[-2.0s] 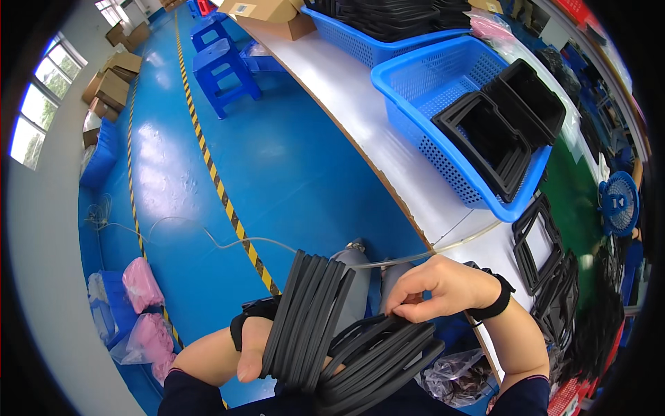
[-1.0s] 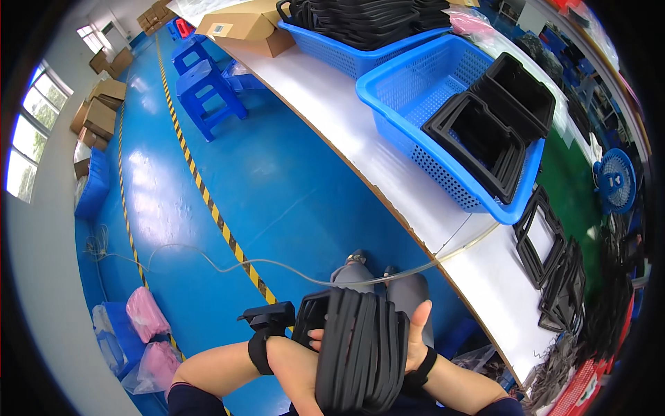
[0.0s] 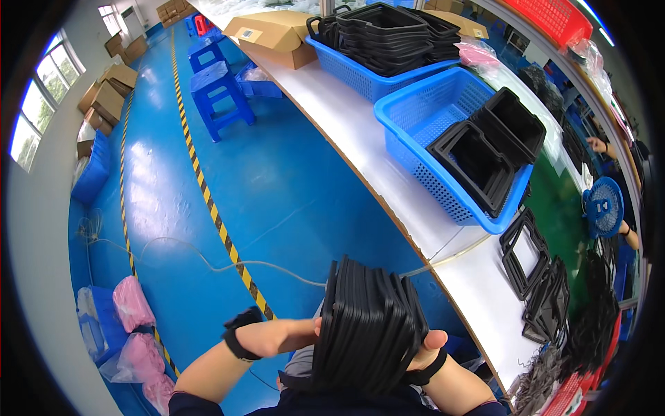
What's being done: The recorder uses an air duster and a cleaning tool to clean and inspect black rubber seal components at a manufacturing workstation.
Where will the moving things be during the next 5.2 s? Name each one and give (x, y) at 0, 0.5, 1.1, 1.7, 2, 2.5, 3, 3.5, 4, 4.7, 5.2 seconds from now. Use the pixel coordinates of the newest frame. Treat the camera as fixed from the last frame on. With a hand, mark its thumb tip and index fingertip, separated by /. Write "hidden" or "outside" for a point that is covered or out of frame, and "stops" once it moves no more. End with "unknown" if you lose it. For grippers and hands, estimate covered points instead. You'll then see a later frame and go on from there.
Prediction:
stack of black rubber seals: (369, 328) (357, 341) (359, 327) (361, 337) (358, 333) (357, 347) (350, 345) hidden hidden (356, 338) hidden
left hand: (266, 347)/(346, 330) (299, 325)/(366, 332) (285, 337)/(376, 303) (288, 346)/(377, 300) (299, 348)/(376, 305) unknown
right hand: (436, 335)/(353, 310) (398, 379)/(339, 348) (398, 343)/(368, 336) (396, 354)/(416, 331) (410, 352)/(423, 324) (402, 363)/(401, 343) (404, 357)/(402, 346) (438, 324)/(434, 322) (435, 346)/(437, 325) (403, 351)/(405, 335) (447, 318)/(439, 320)

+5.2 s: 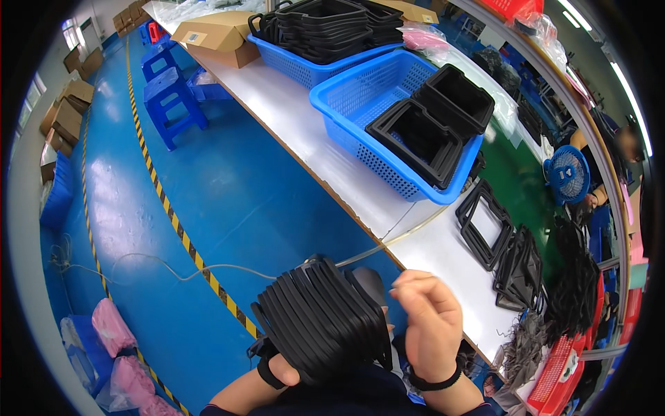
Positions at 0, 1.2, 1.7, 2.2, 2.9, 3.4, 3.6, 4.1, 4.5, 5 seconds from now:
right hand: (406, 294)/(398, 297) (334, 349)/(334, 342) (338, 350)/(338, 347) (334, 352)/(330, 343) (331, 355)/(327, 346) (333, 353)/(327, 346) (331, 356)/(327, 348) (332, 356)/(329, 349) (336, 351)/(335, 347) (331, 359)/(327, 347)

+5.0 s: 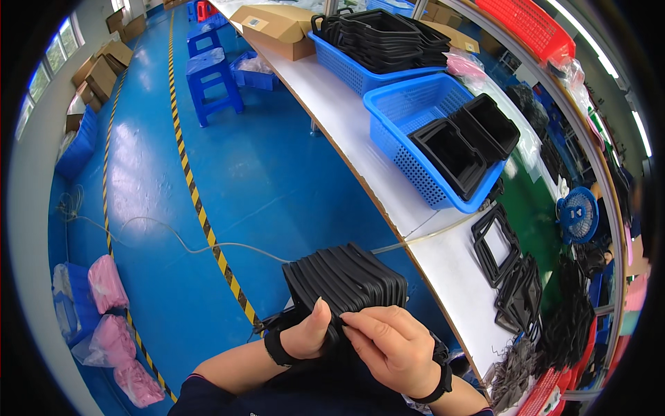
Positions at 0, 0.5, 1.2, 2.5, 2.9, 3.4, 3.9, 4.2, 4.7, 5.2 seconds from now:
stack of black rubber seals: (345, 288) (344, 303) (342, 304) (346, 284) (332, 269) (316, 288) (300, 291) (290, 289) (297, 301) (312, 305)
air duster gun with red trigger: (496, 190) (496, 190) (496, 190) (496, 190) (501, 215) (560, 239) (367, 388) (369, 381) (366, 338) (384, 378)
left hand: (313, 302)/(368, 276) (312, 279)/(375, 272) (347, 281)/(383, 292) (288, 255)/(371, 256) (268, 237)/(348, 239) (242, 245)/(323, 238) (244, 260)/(331, 252) (250, 267)/(318, 262) (299, 340)/(320, 308) (324, 360)/(346, 336)
right hand: (350, 331)/(351, 316) (376, 319)/(379, 308) (377, 334)/(376, 320) (509, 205)/(512, 209) (506, 189)/(507, 196) (575, 216)/(565, 200) (405, 405)/(387, 364) (412, 414)/(386, 367) (396, 399)/(368, 347) (431, 400)/(409, 347)

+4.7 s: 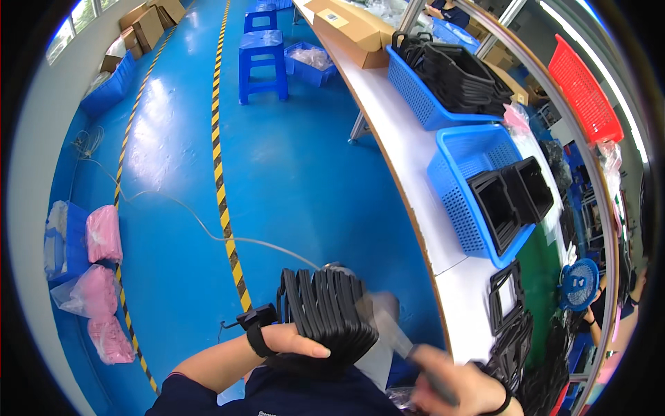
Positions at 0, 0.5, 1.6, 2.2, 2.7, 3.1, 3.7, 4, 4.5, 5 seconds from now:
stack of black rubber seals: (326, 314) (339, 320) (339, 295) (374, 259) (399, 217) (427, 165) (454, 128) (472, 117) (454, 112) (473, 91)
air duster gun with red trigger: (431, 374) (421, 407) hidden (477, 361) (559, 249) (509, 245) (606, 155) hidden hidden hidden
left hand: (322, 354)/(345, 325) (341, 377)/(362, 355) (309, 279)/(361, 305) (298, 227)/(372, 246) (352, 171)/(414, 195) (386, 84)/(428, 130) (400, 23)/(459, 91) (416, 27)/(482, 96) (409, 31)/(481, 100) (398, 11)/(479, 87)
right hand: outside/(403, 376) outside/(431, 379) outside/(401, 383) (441, 402)/(441, 361) (569, 246)/(563, 244) (521, 241)/(518, 242) (635, 264)/(635, 253) (586, 234)/(582, 224) (482, 187)/(497, 181) (515, 181)/(524, 148)

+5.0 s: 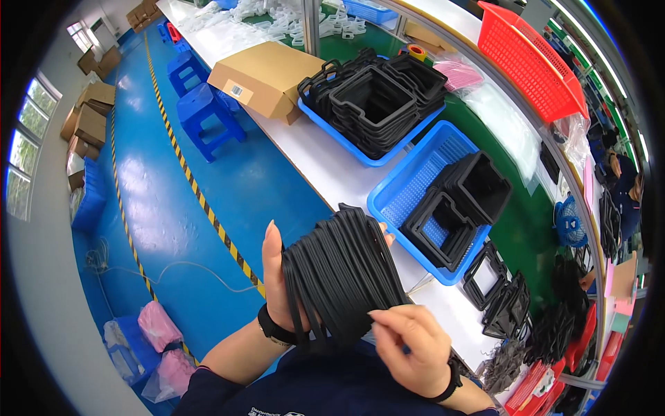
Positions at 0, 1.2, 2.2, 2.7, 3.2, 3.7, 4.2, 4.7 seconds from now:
stack of black rubber seals: (341, 279) (300, 270) (343, 303) (359, 314) (373, 307) (386, 313) (400, 324) (451, 295)
left hand: (266, 223)/(364, 222) (196, 257)/(298, 202) (295, 344)/(346, 336) (347, 400)/(377, 370) (345, 396)/(371, 362) (314, 264)/(336, 266) (344, 273)/(396, 282) (417, 268)/(432, 270)
right hand: (377, 328)/(381, 311) (397, 331)/(396, 323) (416, 282)/(347, 286) (436, 302)/(340, 296) (466, 329)/(380, 303) (487, 335)/(405, 310) (494, 331)/(414, 314) (526, 300)/(470, 279)

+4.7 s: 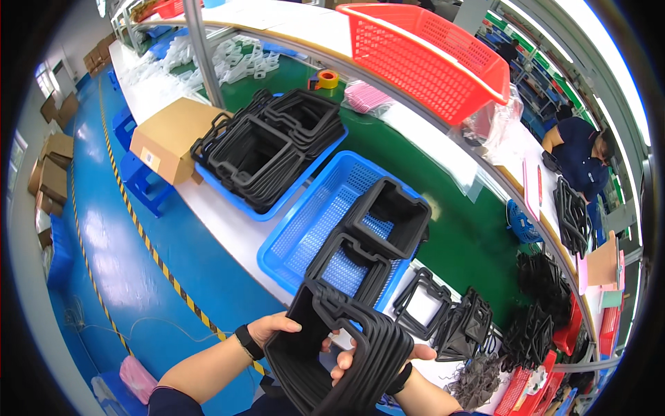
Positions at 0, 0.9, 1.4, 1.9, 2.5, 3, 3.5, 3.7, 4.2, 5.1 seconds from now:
stack of black rubber seals: (338, 352) (348, 273) (348, 279) (345, 279) (358, 276) (358, 277) (363, 278) (363, 279) (366, 279) (354, 283)
left hand: (297, 325)/(329, 320) (333, 260)/(334, 237) (332, 261)/(328, 240) (329, 267)/(330, 252) (342, 263)/(335, 224) (341, 258)/(342, 229) (342, 248)/(322, 246) (345, 255)/(329, 256) (312, 208)/(320, 219) (329, 237)/(332, 252)
right hand: (444, 347)/(344, 339) (406, 266)/(384, 269) (406, 282)/(391, 280) (381, 276)/(399, 256) (399, 266)/(408, 257) (396, 271)/(405, 260) (402, 277)/(416, 269) (415, 286)/(393, 288) (415, 286)/(394, 282) (409, 280)/(386, 279)

